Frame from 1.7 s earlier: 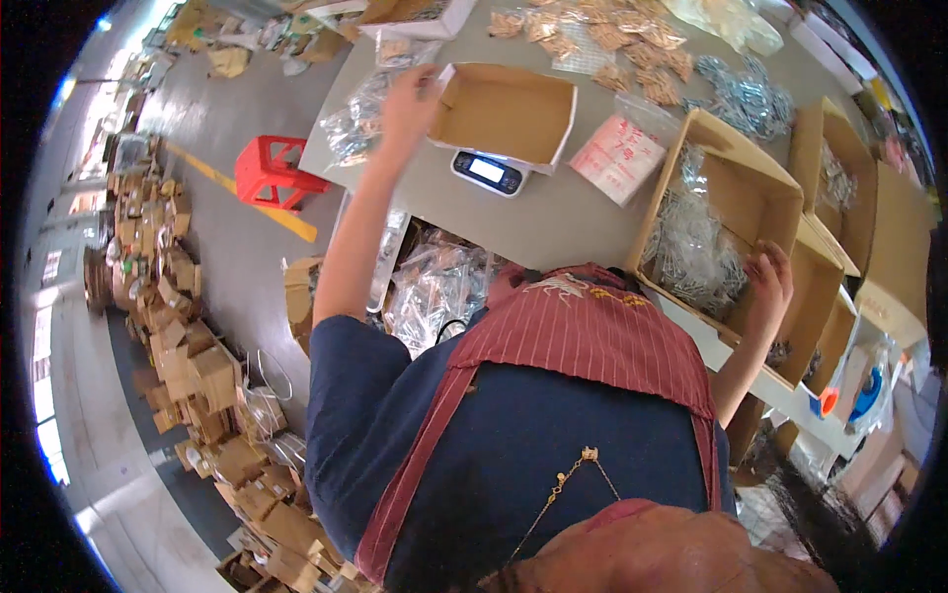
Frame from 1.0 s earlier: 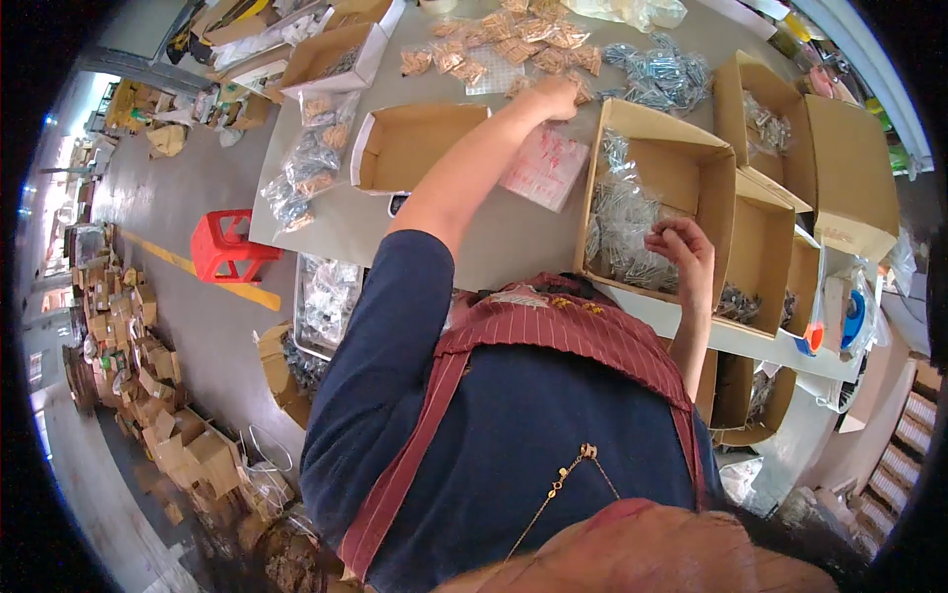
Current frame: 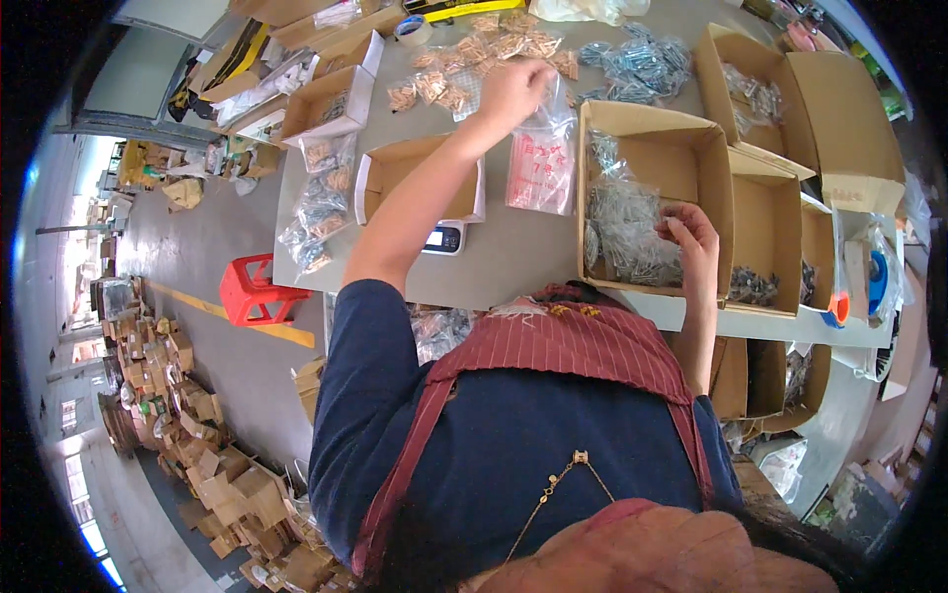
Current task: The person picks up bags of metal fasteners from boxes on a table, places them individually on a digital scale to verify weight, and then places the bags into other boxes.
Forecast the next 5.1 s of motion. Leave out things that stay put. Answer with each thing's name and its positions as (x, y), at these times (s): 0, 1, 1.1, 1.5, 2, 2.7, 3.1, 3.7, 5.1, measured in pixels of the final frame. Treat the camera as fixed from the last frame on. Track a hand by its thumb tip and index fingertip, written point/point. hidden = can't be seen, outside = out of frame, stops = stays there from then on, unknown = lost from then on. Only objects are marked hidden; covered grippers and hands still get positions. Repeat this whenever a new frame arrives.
clear zip bag: (552, 101) (593, 227) (596, 230) (604, 241) (578, 260) (557, 268) (525, 226) stops
bag of wooden dowels: hidden hidden hidden hidden hidden hidden hidden (491, 110) (573, 116)
left hand: (552, 89)/(553, 85) (576, 224)/(574, 190) (572, 231)/(567, 196) (527, 205)/(507, 179) (603, 256)/(590, 262) (575, 239)/(578, 241) (569, 199)/(564, 186) (570, 206)/(580, 180) (574, 136)/(571, 116)
right hand: (676, 218)/(669, 208) (635, 232)/(631, 215) (646, 238)/(640, 220) (646, 251)/(640, 248) (593, 275)/(581, 264) (588, 241)/(586, 250) (581, 200)/(586, 169) (590, 197)/(591, 188) (651, 106)/(658, 105)

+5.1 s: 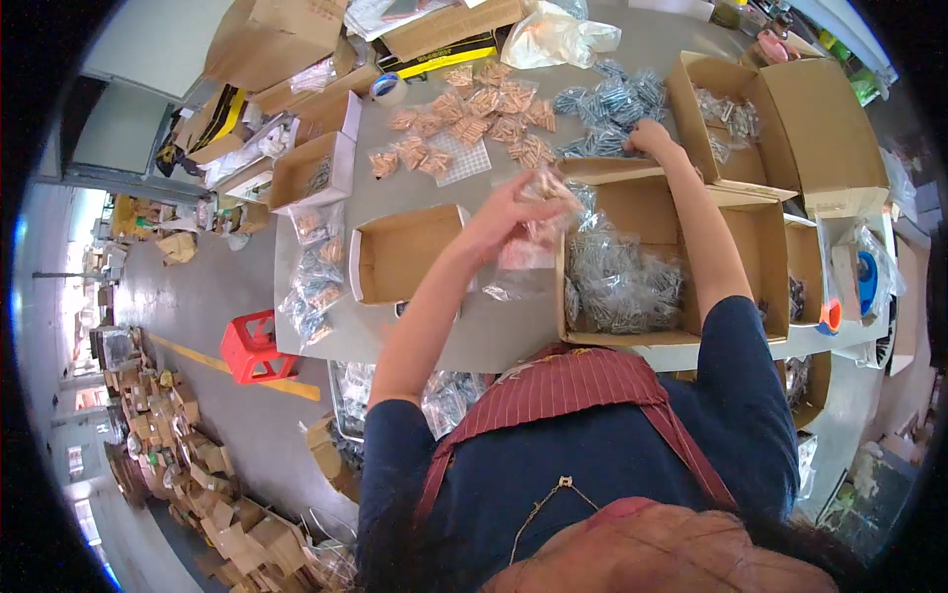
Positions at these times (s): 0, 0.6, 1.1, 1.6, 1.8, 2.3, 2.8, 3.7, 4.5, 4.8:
bag of wooden dowels: (550, 190) (604, 264) (660, 242) (675, 252) (678, 252) (673, 275) (563, 272) (580, 264) (438, 358) (398, 327)
bag of bluish screws: (619, 139) (608, 117) (642, 269) (660, 277) (669, 279) (659, 303) (564, 304) (594, 297) (451, 387) (424, 347)
small bag with metal plate: hidden hidden hidden (702, 139) (720, 142) hidden hidden (732, 278) (458, 214) (450, 222)
small bag with black fitting: hidden hidden hidden hidden hidden hidden (799, 262) (751, 279) (468, 208) (410, 237)
small bag with black fitting: hidden hidden hidden hidden hidden hidden hidden (763, 290) (489, 249) (419, 291)
left hand: (552, 206)/(549, 180) (600, 254)/(592, 230) (649, 232)/(657, 229) (669, 257)/(672, 254) (676, 258)/(678, 252) (676, 270)/(682, 272) (573, 275)/(577, 274) (601, 277)/(590, 267) (446, 379)/(441, 365) (397, 347)/(396, 323)
right hand: (627, 144)/(633, 141) (609, 106)/(605, 110) (696, 115)/(683, 110) (708, 144)/(706, 138) (726, 144)/(725, 139) (783, 238)/(785, 230) (795, 259)/(793, 249) (740, 260)/(732, 263) (485, 219)/(473, 211) (505, 221)/(501, 203)

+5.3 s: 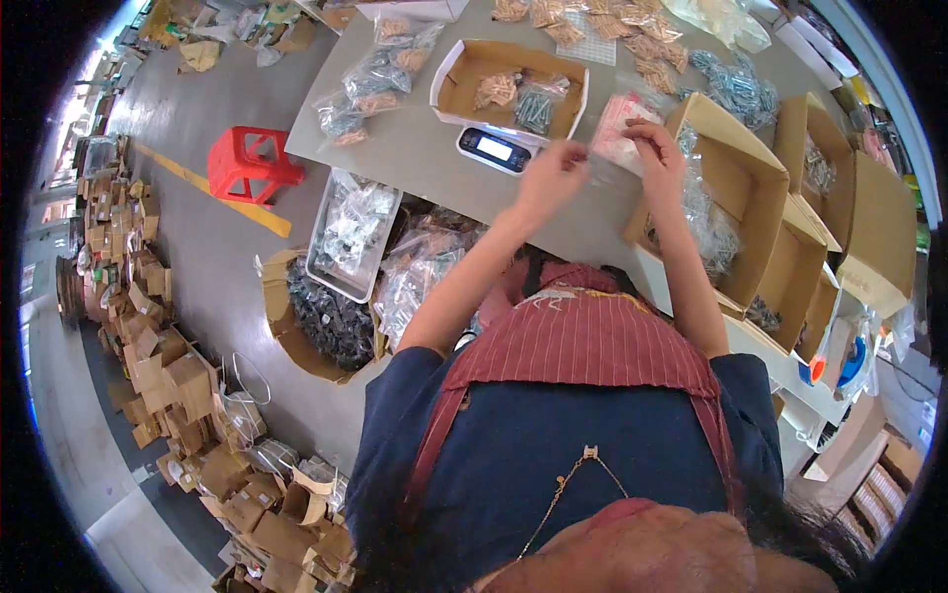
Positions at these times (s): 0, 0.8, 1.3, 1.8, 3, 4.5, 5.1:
clear zip bag: (604, 178) (591, 175) (607, 190) (617, 247) (613, 215) (609, 217) (608, 263)
left hand: (584, 165)/(576, 148) (600, 195)/(589, 174) (596, 209)/(587, 203) (614, 284)/(617, 285) (619, 228)/(607, 216) (627, 244)/(626, 224) (557, 262)/(567, 234)
right hand: (639, 141)/(633, 129) (614, 206)/(612, 189) (659, 243)/(661, 222) (636, 218)/(611, 197) (637, 243)/(643, 236) (646, 230)/(637, 213) (640, 247)/(631, 219)

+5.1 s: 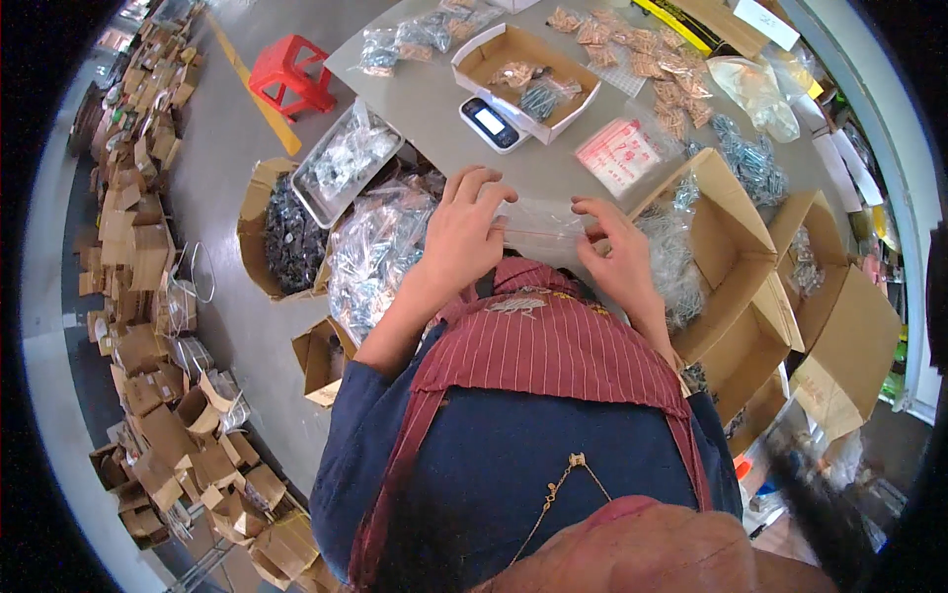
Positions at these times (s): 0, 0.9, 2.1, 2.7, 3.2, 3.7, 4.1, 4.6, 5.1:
clear zip bag: (539, 233) (400, 132) (398, 103) (399, 116) (407, 120) (415, 127) (422, 138) (440, 156) (445, 144)
left hand: (494, 222)/(512, 197) (392, 163)/(409, 108) (393, 126)/(400, 108) (398, 137)/(398, 113) (404, 141)/(403, 115) (411, 149)/(411, 122) (417, 156)/(418, 127) (436, 170)/(441, 141) (462, 164)/(463, 130)
right hand: (583, 242)/(581, 210) (632, 174)/(633, 152) (595, 129)/(593, 110) (574, 117)/(569, 97) (576, 118)/(571, 98) (571, 102)/(565, 80) (614, 111)/(612, 89) (715, 196)/(721, 195) (696, 204)/(705, 206)

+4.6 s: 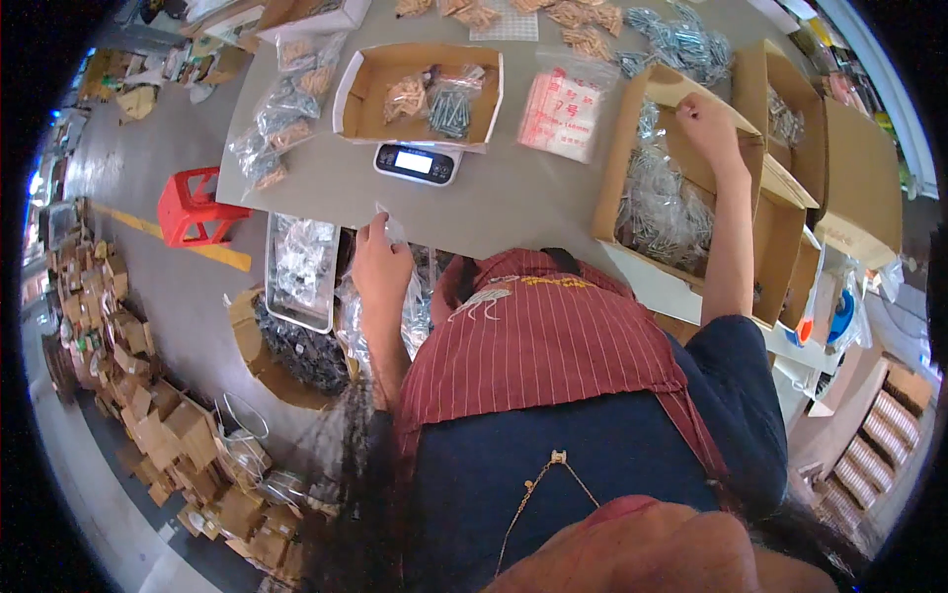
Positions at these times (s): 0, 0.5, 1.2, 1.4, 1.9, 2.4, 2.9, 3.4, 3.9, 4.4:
clear zip bag: (390, 227) (384, 204) (340, 228) (301, 246) (284, 224) (300, 223) (315, 217) (368, 200) (429, 181) (382, 192)
bag of silver screws: (649, 122) (657, 106) (448, 105) (448, 105) (448, 105) (448, 105) (450, 103) (428, 110) (422, 177) (471, 196)
left hand: (395, 243)/(381, 211) (413, 212)/(392, 180) (357, 240)/(327, 223) (303, 258)/(290, 248) (291, 238)/(288, 236) (307, 239)/(304, 239) (323, 229)/(317, 227) (390, 201)/(385, 197) (428, 200)/(429, 191) (427, 193)/(429, 169)
right hand: (674, 105)/(678, 98) (656, 116)/(664, 111) (571, 69)/(574, 35) (561, 63)/(559, 30) (472, 84)/(451, 64) (467, 91)/(446, 72) (473, 92)/(450, 73) (454, 116)/(442, 95) (472, 158)/(458, 150) (515, 209)/(527, 217)

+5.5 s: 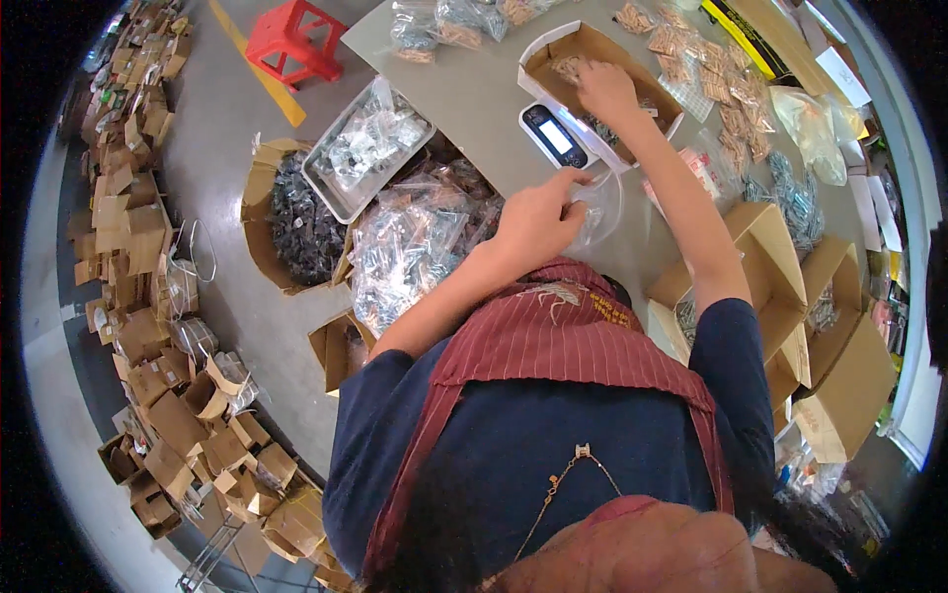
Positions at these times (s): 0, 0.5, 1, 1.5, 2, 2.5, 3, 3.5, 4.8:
clear zip bag: (590, 208) (583, 228) (580, 229) (579, 220) (567, 216) (556, 222) (578, 230) (576, 204) (597, 211)
bag of wooden dowels: (572, 70) (607, 198) (594, 212) (583, 224) hidden hidden hidden (577, 206) (596, 199)
bag of bluish screws: (603, 129) (603, 129) (603, 129) (601, 128) (597, 214) (612, 244) (601, 240) (573, 211) (588, 214)
small bag with black fitting: hidden hidden hidden hidden (605, 129) (605, 129) (605, 129) (605, 129) (622, 91)
left hand: (583, 203)/(585, 189) (578, 195)/(584, 187) (578, 198)/(588, 192) (569, 199)/(584, 191) (565, 191)/(571, 171) (596, 235)/(606, 206) (589, 241)/(602, 209) (542, 208)/(547, 183) (566, 218)/(571, 212)
right hand: (581, 85)/(583, 70) (642, 185)/(621, 167) (598, 235)/(591, 217) (619, 117)/(596, 99) (604, 202)/(595, 174) (604, 235)/(600, 227) (621, 234)/(607, 211) (609, 183)/(605, 170) (626, 97)/(620, 84)

